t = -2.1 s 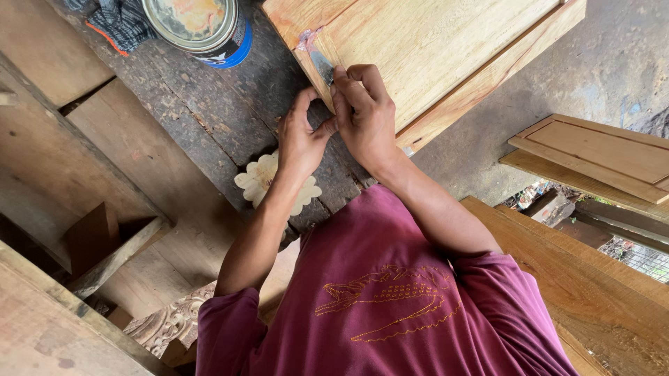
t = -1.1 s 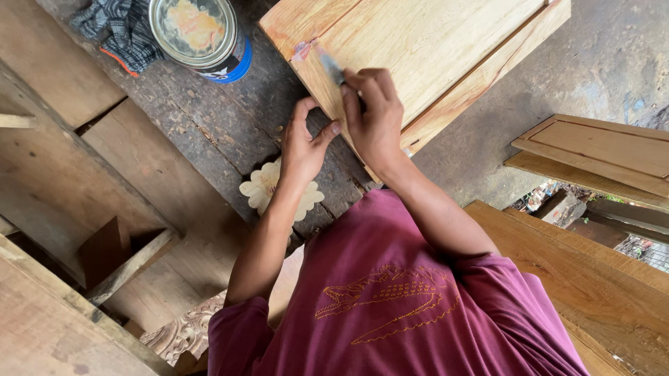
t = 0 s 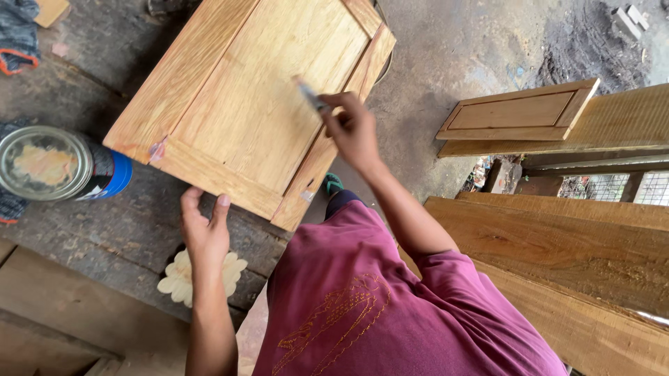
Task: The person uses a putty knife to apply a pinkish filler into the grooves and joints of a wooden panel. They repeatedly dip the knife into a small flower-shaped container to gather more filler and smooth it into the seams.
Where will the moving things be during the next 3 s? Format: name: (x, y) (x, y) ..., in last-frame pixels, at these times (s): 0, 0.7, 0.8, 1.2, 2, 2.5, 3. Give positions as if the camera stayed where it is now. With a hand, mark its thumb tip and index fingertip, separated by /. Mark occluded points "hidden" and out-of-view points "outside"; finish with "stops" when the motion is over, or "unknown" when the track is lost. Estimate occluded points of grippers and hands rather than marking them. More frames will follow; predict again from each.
putty knife with black handle: (315, 100) outside outside outside (461, 29) (453, 28) (422, 89)
framed wooden door panel: (267, 94) (267, 56) (267, 53) (292, 62) stops
left hand: (226, 195)/(203, 184) (208, 182)/(179, 174) (207, 181)/(178, 173) (206, 172)/(173, 160) (386, 50)/(395, 34) (427, 93)/(417, 97) (355, 103)/(339, 47)
right hand: (323, 112)/(320, 100) outside outside outside (466, 34)/(466, 32) (459, 32)/(460, 31) (431, 93)/(432, 87)

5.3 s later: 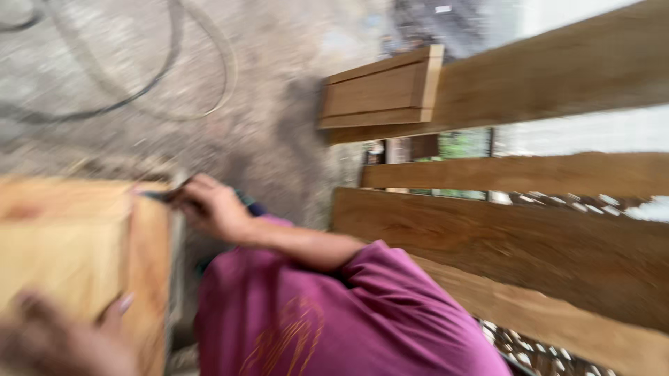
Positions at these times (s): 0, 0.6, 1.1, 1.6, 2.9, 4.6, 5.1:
putty knife with black handle: (162, 195) (179, 157) (173, 162) (113, 156) outside outside outside
framed wooden door panel: (68, 266) outside outside (17, 375) hidden hidden hidden
left hand: (136, 284)/(28, 288) (132, 250)/(23, 229) (119, 253)/(2, 246) (127, 266)/(41, 254) unknown
right hand: (182, 211)/(178, 206) (188, 172)/(191, 170) (185, 156)/(175, 156) (109, 138)/(114, 146) outside outside outside

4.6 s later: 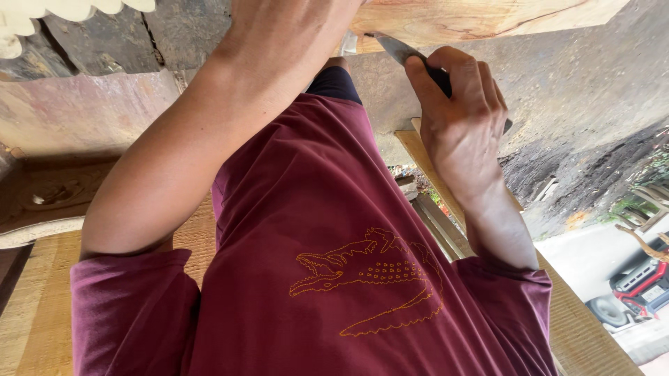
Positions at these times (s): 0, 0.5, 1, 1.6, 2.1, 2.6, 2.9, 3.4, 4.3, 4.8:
putty knife with black handle: (412, 57) (424, 69) (453, 88) (514, 94) (525, 71) (477, 86) (527, 81) (495, 105) (543, 107) (523, 93)
right hand: (433, 71)/(414, 63) (441, 75)/(430, 67) (454, 100)/(453, 93) (492, 108)/(512, 102) (500, 77)/(527, 73) (454, 104)/(478, 101) (503, 94)/(536, 90) (481, 119)/(499, 108) (532, 123)/(546, 117) (518, 109)/(526, 107)

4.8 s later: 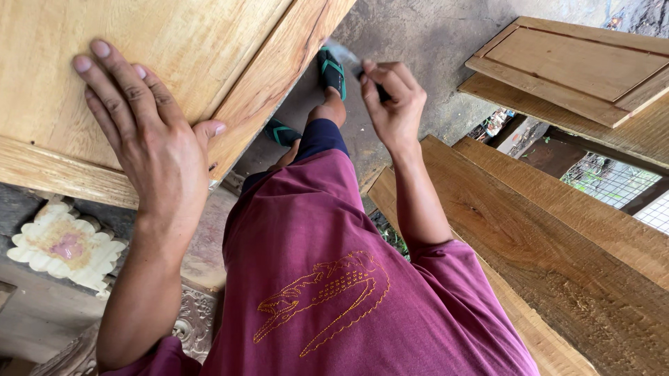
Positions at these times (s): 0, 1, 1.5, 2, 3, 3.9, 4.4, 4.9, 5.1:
putty knife with black handle: (352, 66) (249, 159) (255, 165) (251, 167) outside outside outside outside outside
framed wooden door panel: (152, 57) (219, 88) (211, 85) (208, 86) (124, 51) (180, 51) (228, 85) (222, 91) (228, 81)
left hand: (226, 131)/(136, 70) (178, 112)/(182, 116) (169, 112)/(169, 108) (164, 107)/(156, 90) (28, 229)/(10, 215) (157, 212)/(162, 211) (201, 210)/(202, 207) (196, 204)/(196, 210) (201, 199)/(203, 206)
right hand: (366, 76)/(368, 69) (264, 160)/(245, 161) (273, 163)/(256, 167) (282, 163)/(262, 166) outside outside outside outside outside

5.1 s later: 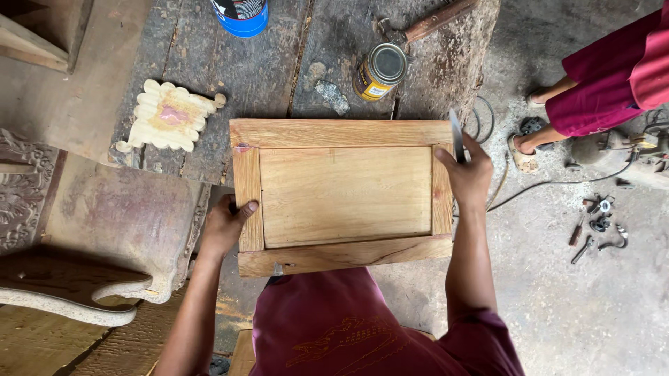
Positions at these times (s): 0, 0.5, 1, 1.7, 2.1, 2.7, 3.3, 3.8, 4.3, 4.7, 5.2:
putty knife with black handle: (458, 140) (358, 28) outside (458, 182) (471, 184) (464, 176) (485, 198) (423, 195) (282, 256) (373, 316) (451, 302)
framed wooden door panel: (345, 195) (340, 187) (332, 189) (354, 193) (355, 197) (348, 165) (340, 184) stops
small yellow tin can: (380, 71) (361, 46) (273, 5) (305, 22) (305, 22) hidden hidden hidden hidden hidden hidden
left hand: (257, 204)/(242, 205) (255, 203)/(243, 205) (258, 209)/(233, 197) (270, 210)/(246, 200) (267, 208)/(252, 215) (254, 154)/(235, 158) (205, 198)/(173, 174) (151, 265)/(124, 250) (197, 216)/(200, 194) (237, 219)/(238, 205) (246, 193)/(242, 176)
right hand: (435, 150)/(460, 132) (351, 54)/(377, 2) (274, 9)/outside (450, 183)/(453, 181) (453, 184)/(457, 189) (446, 179)/(450, 188) (468, 184)/(465, 184) (421, 213)/(417, 192) (288, 281)/(292, 249) (355, 328)/(374, 315) (449, 304)/(456, 295)

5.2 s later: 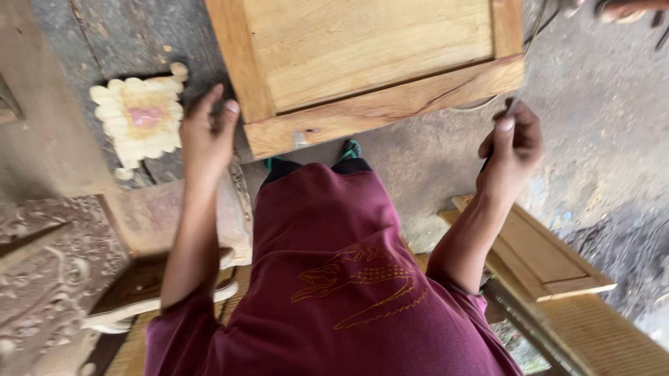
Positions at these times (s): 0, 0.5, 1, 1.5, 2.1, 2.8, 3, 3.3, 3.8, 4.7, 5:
putty knife with black handle: (506, 117) (524, 40) (529, 38) (543, 39) (534, 52) (559, 59) (496, 75) (477, 77) (485, 46) (189, 115) (174, 104)
framed wooden door panel: (371, 47) (368, 20) (368, 20) (372, 22) (364, 24) (370, 17) stops
left hand: (232, 103)/(216, 85) (231, 76)/(225, 71) (232, 69)/(229, 74) (239, 78)/(234, 84) (236, 76)/(231, 80) (304, 79)/(301, 59) (411, 62)/(416, 40) (439, 77)/(436, 61) (214, 131)/(209, 122) (169, 144)/(148, 145) (164, 146)/(144, 148)
right hand: (506, 118)/(508, 108) (502, 48)/(502, 49) (511, 43)/(507, 71) (518, 49)/(526, 82) (511, 59)/(515, 90) (585, 65)/(518, 39) (544, 75)/(448, 72) (521, 77)/(422, 84) (468, 58)/(458, 74) (212, 124)/(205, 117) (199, 115)/(187, 108)

